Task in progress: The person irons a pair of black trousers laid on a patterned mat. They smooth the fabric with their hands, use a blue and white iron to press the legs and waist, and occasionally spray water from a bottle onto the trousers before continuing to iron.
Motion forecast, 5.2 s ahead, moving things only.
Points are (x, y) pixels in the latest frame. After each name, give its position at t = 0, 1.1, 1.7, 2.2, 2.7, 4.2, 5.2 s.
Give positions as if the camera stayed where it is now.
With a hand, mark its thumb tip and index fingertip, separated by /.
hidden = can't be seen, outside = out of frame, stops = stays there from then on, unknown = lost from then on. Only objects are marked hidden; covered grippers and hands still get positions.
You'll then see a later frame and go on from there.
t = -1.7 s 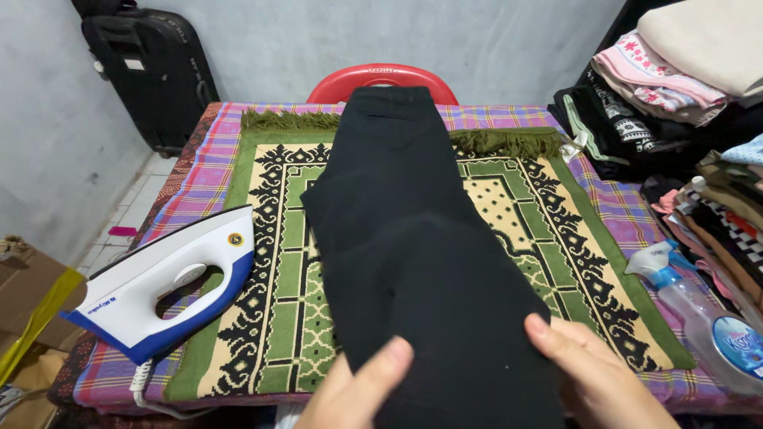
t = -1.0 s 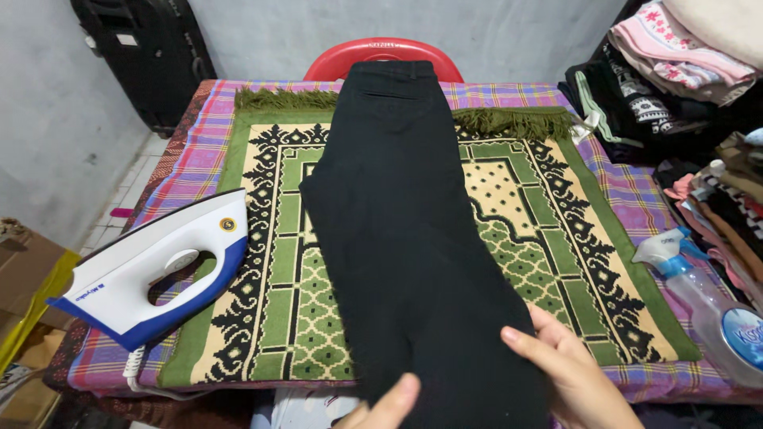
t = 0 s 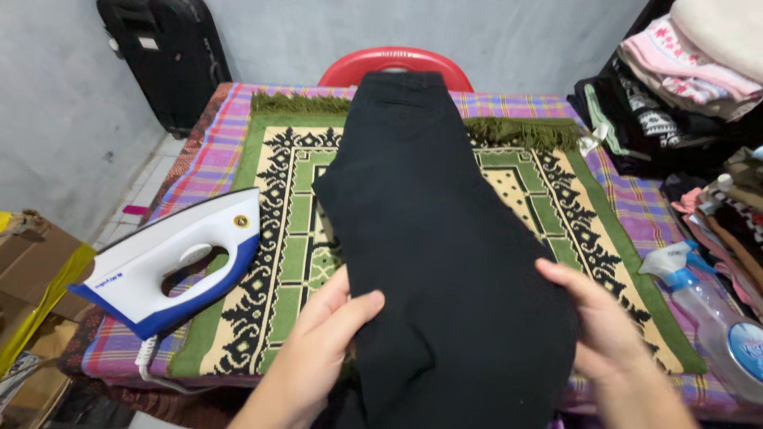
black trousers: (432, 244) (443, 194) (444, 175) (446, 173) (439, 179) (455, 208) (453, 202)
left hand: (378, 296)/(397, 257) (384, 186)/(374, 144) (396, 194)/(395, 191) (424, 275)/(419, 255) (394, 286)/(396, 268) (411, 184)/(402, 181) (464, 291)/(461, 281)
right hand: (548, 270)/(516, 274) (501, 189)/(499, 201) (501, 236)/(498, 223) (509, 269)/(505, 255) (465, 301)/(475, 273) (426, 376)/(423, 318) (421, 367)/(427, 322)

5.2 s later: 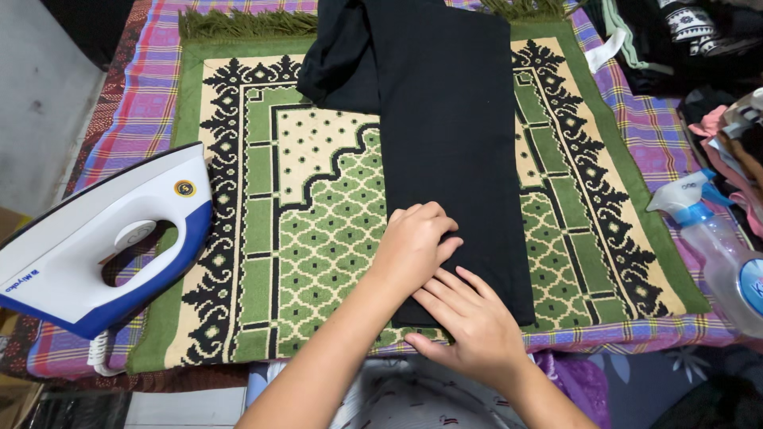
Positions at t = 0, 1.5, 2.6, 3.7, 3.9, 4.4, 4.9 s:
blue and white iron: (117, 242) (117, 242) (115, 243) (384, 261) (409, 239) (423, 198) (441, 246)
left hand: (457, 243)/(453, 232) (132, 221)/(143, 214) (174, 275)/(151, 250) (451, 265)/(413, 243) (477, 211)/(437, 200) (490, 188)/(453, 161) (525, 245)/(482, 219)
right hand: (410, 336)/(415, 287) (413, 353)/(413, 296) (439, 264)/(450, 211) (509, 268)/(531, 233) (510, 278)/(531, 254) (512, 288)/(532, 253) (530, 291)/(564, 236)

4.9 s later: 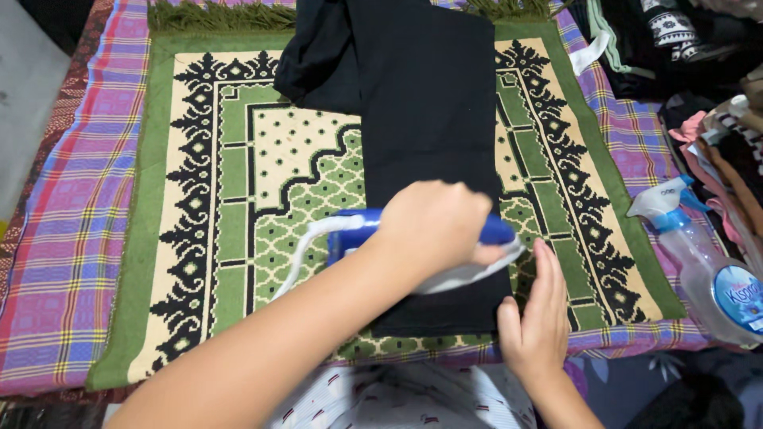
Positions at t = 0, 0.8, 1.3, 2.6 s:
blue and white iron: (423, 250) (437, 249) (413, 247) (419, 193)
left hand: (507, 256)/(464, 227) (523, 255)/(489, 236) (493, 245)/(460, 223) (497, 167)/(460, 157)
right hand: (511, 300)/(545, 245) (514, 298)/(547, 242) (510, 311)/(491, 281) (511, 311)/(492, 279)

